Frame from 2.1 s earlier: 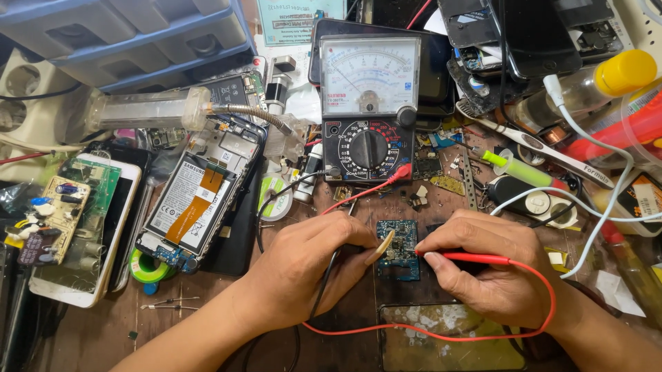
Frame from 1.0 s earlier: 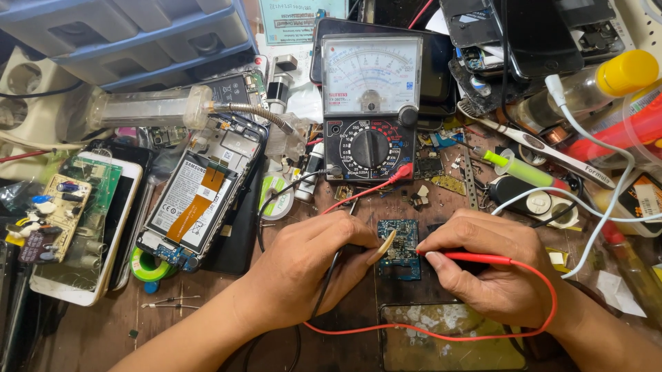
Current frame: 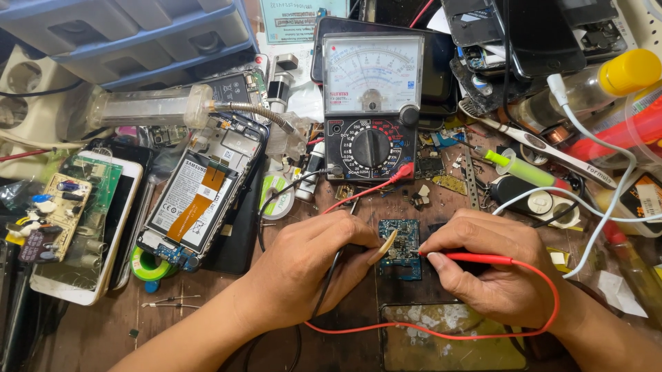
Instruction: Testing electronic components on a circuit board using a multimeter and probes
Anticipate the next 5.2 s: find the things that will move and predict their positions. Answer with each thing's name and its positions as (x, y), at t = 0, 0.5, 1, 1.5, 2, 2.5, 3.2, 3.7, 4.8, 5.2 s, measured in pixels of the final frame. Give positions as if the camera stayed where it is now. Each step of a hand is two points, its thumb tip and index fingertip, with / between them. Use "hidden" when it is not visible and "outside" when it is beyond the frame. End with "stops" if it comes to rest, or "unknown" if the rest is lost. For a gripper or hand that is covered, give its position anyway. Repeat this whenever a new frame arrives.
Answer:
black multimeter probe: (351, 248) (351, 248) (351, 249) (351, 249) (354, 251) (363, 259) stops
left hand: (377, 252)/(373, 247) (378, 252)/(372, 247) (378, 253)/(372, 248) (377, 253)/(373, 248) (378, 255)/(376, 242) (387, 263)/(387, 250) stops

